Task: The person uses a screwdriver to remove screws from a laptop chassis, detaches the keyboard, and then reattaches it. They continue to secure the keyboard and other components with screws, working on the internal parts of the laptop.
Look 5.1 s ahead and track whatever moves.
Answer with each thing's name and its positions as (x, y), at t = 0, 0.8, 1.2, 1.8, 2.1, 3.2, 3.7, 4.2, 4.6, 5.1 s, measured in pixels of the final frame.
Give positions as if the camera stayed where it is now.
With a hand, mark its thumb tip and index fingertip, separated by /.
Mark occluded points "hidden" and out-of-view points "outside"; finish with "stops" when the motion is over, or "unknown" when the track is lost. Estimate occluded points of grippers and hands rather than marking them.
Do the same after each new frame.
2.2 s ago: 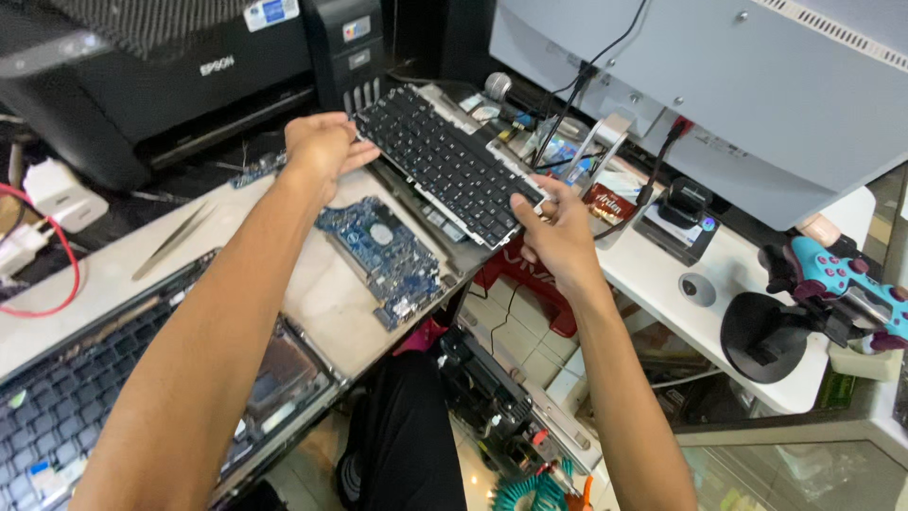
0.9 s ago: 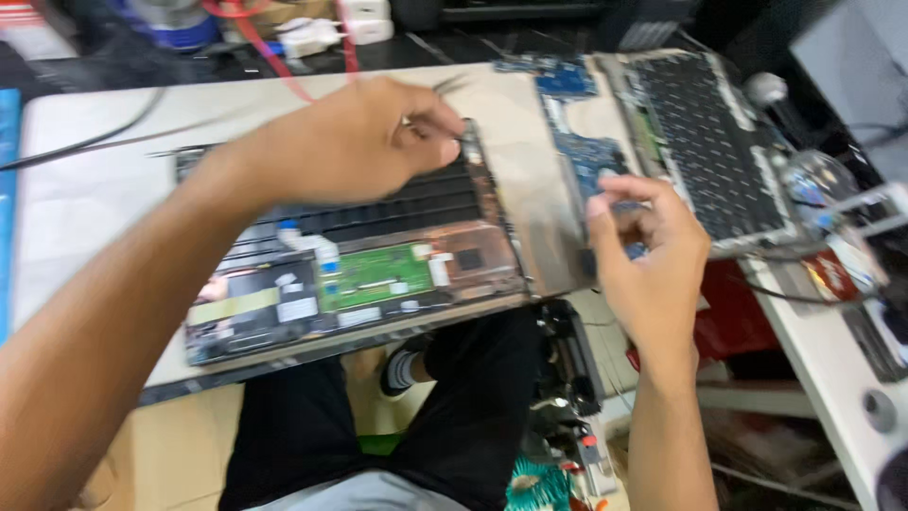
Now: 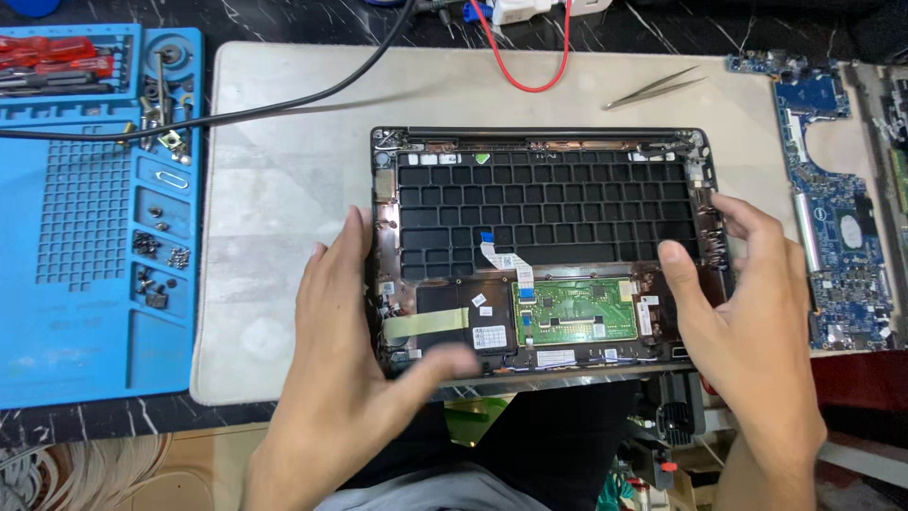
silver precision screwdriver: hidden hidden (730, 296) (746, 275) (828, 283) (570, 69) (501, 32) (501, 49) (447, 39) (382, 32)
left hand: (473, 363)/(353, 212) (476, 394)/(328, 220) (472, 385)/(342, 218) (466, 390)/(354, 218) (463, 390)/(361, 221) (375, 149)/(398, 113) (391, 118)/(399, 120) (395, 114)/(394, 122) (393, 109)/(398, 126) (389, 107)/(386, 124)
right hand: (670, 247)/(722, 198) (709, 323)/(755, 215) (746, 276)/(732, 234) (727, 232)/(728, 257) (783, 249)/(776, 264) (573, 82)/(617, 56) (521, 31)/outside (508, 56)/(567, 23) (453, 80)/(466, 36) (396, 11)/(414, 5)

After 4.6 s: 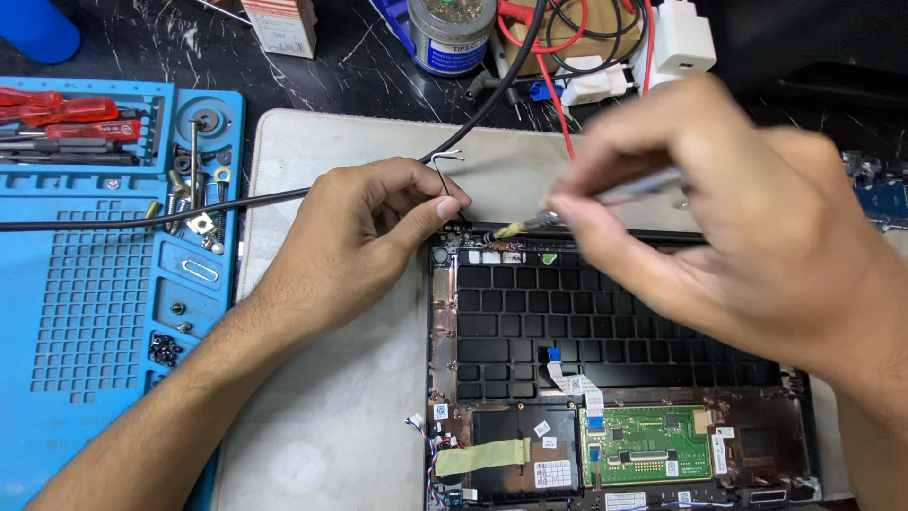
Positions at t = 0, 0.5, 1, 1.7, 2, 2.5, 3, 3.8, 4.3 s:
black Dell laptop chassis with screen: (619, 372) (621, 378) (619, 380) (620, 378) (621, 375) (635, 401) (622, 385) (636, 393) outside
silver precision screwdriver: (596, 203) (522, 191) (516, 208) (529, 195) (578, 184) outside (853, 387) (860, 415) (860, 415)
left hand: (460, 201)/(461, 217) (456, 198)/(448, 214) (457, 199)/(449, 215) (457, 197)/(453, 211) (454, 199)/(456, 207) (457, 305)/(495, 240) outside/(744, 445) outside/(386, 462) outside
right hand: (560, 207)/(585, 165) (510, 136)/(529, 127) (511, 169)/(493, 179) (518, 162)/(463, 148) (548, 195)/(523, 145) outside (859, 413)/(862, 378) outside/(843, 442) outside

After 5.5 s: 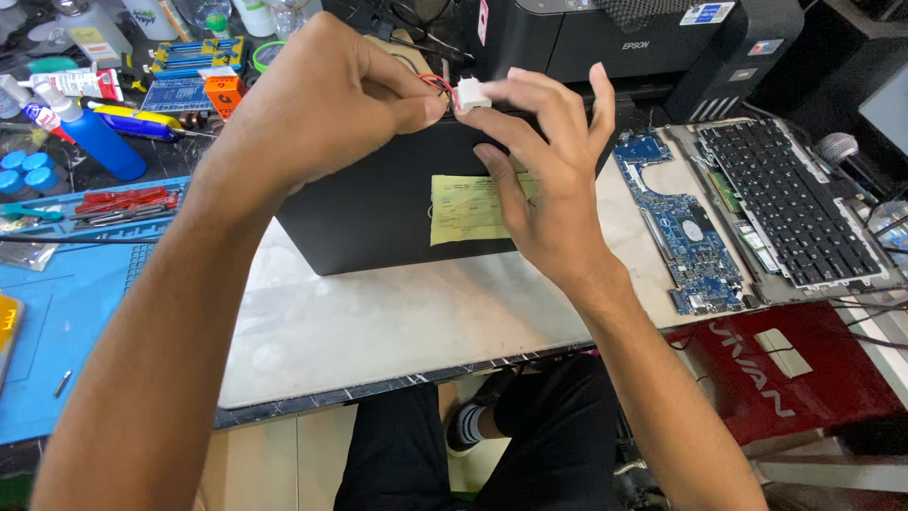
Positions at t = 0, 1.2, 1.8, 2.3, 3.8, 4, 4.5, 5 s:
black Dell laptop chassis with screen: (433, 192) (439, 246) (438, 263) (441, 262) (421, 266) (417, 273) (362, 284) (327, 287)
left hand: (431, 106)/(436, 125) (425, 63)/(412, 75) (419, 61)/(390, 85) (270, 40)/(279, 24) (317, 272)/(298, 249) (306, 325)/(287, 296) (149, 303)/(141, 293) (189, 297)/(181, 285)
right hand: (486, 134)/(462, 119) (489, 292)/(488, 298) (485, 405)/(487, 412) (507, 424)/(489, 417) (513, 342)/(491, 325) (443, 358)/(421, 339) (302, 356)/(277, 358) (254, 365)/(257, 364)

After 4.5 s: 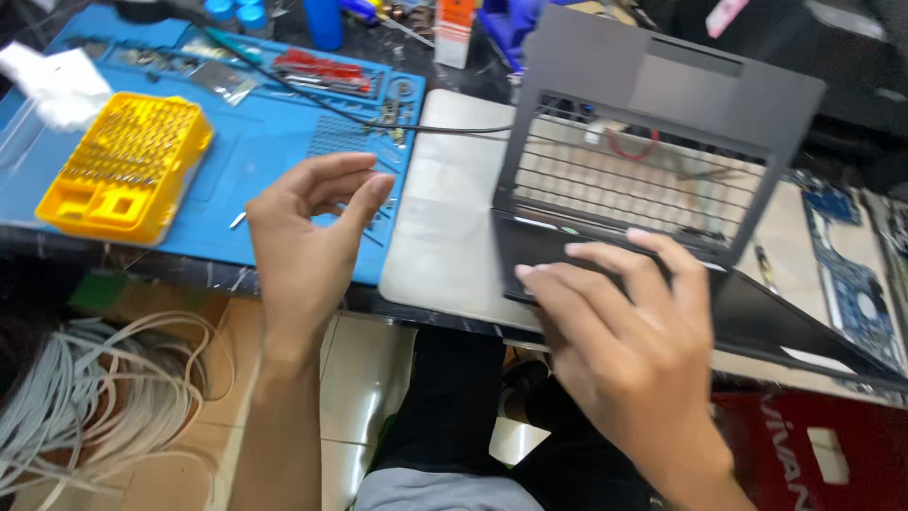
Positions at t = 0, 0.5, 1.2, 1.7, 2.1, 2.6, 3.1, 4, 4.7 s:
black Dell laptop chassis with screen: (624, 234) (576, 222) (601, 225) (633, 240) (634, 232) (630, 208) (616, 211) (745, 222) outside
left hand: (387, 175)/(377, 163) (374, 183)/(369, 169) (436, 193)/(456, 184) (512, 148)/(485, 177) (510, 149)/(509, 172) (510, 135)/(510, 152) (490, 166)/(483, 170) (649, 152)/(617, 136) outside
right hand: (550, 282)/(530, 274) (492, 273)/(495, 273) (489, 281)/(492, 276) (566, 339)/(555, 342) (581, 342)/(574, 361) (540, 347)/(570, 339) (742, 248)/(775, 226) outside outside

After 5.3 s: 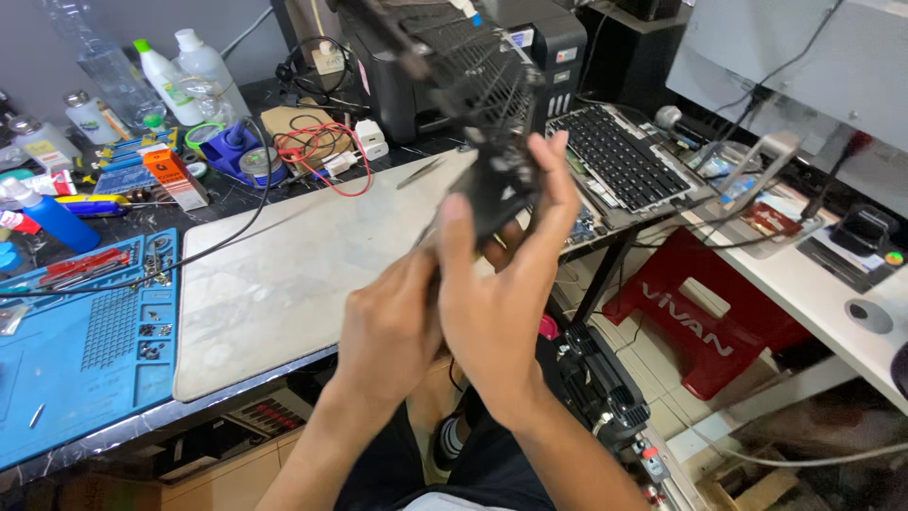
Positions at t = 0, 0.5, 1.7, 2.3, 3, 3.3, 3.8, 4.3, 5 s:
black Dell laptop chassis with screen: (482, 149) (444, 199) (358, 321) (361, 319) (349, 306) (339, 293) (339, 293) (339, 293) (331, 285)
silver precision screwdriver: (493, 226) (493, 226) (493, 226) (493, 226) (493, 226) (493, 226) (495, 221) (336, 247) (265, 290)
left hand: (448, 283)/(444, 244) (373, 338)/(364, 291) (257, 368)/(264, 398) (283, 389)/(268, 426) (284, 394)/(262, 405) (264, 374)/(236, 401) (327, 278)/(325, 267) (259, 276)/(261, 267) (281, 382)/(222, 349)
right hand: (453, 205)/(530, 147) (628, 141)/(592, 180) (481, 284)/(495, 262) (465, 300)/(478, 273) (462, 311)/(478, 280) (491, 257)/(494, 259) (501, 228)/(503, 221) (344, 255)/(339, 241) (260, 293)/(272, 268)

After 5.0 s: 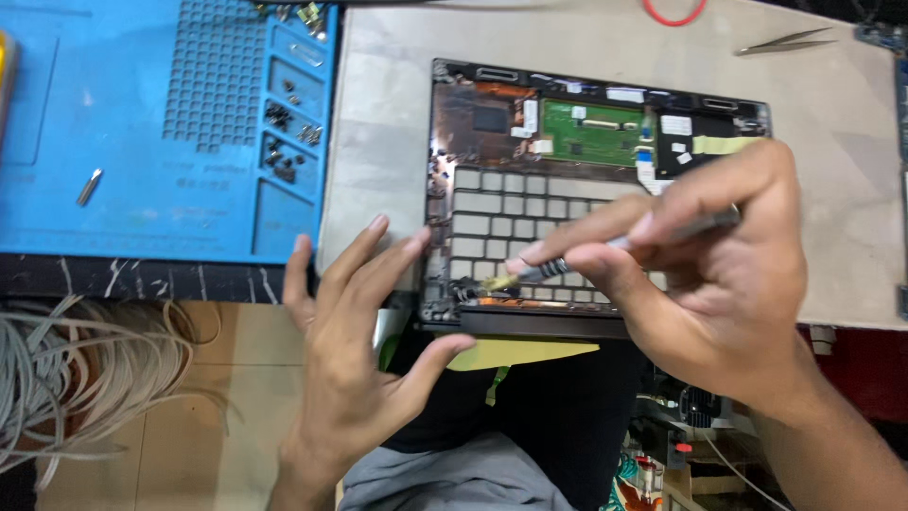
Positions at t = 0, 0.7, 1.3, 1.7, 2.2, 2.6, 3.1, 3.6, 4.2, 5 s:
black Dell laptop chassis with screen: (589, 199) (591, 206) (594, 206) (594, 209) (596, 210) (592, 210) (605, 235) stops
silver precision screwdriver: (603, 253) (567, 286) (444, 311) (442, 316) (426, 325) (420, 334) (425, 294) hidden hidden hidden
left hand: (475, 330)/(416, 247) (480, 319)/(416, 231) (480, 325)/(417, 235) (479, 325)/(421, 245) (479, 331)/(426, 273) (481, 335)/(418, 264) (445, 296)/(417, 342) (425, 291)/(399, 358) (428, 292)/(422, 304) (418, 297)/(417, 364)
right hand: (587, 251)/(655, 224) (540, 296)/(594, 287) (477, 307)/(508, 278) (419, 266)/(491, 265) (361, 270)/(422, 239) (435, 359)/(415, 318) (454, 268)/(390, 220) (469, 255)/(363, 204) (466, 258)/(386, 224) (496, 264)/(406, 222)

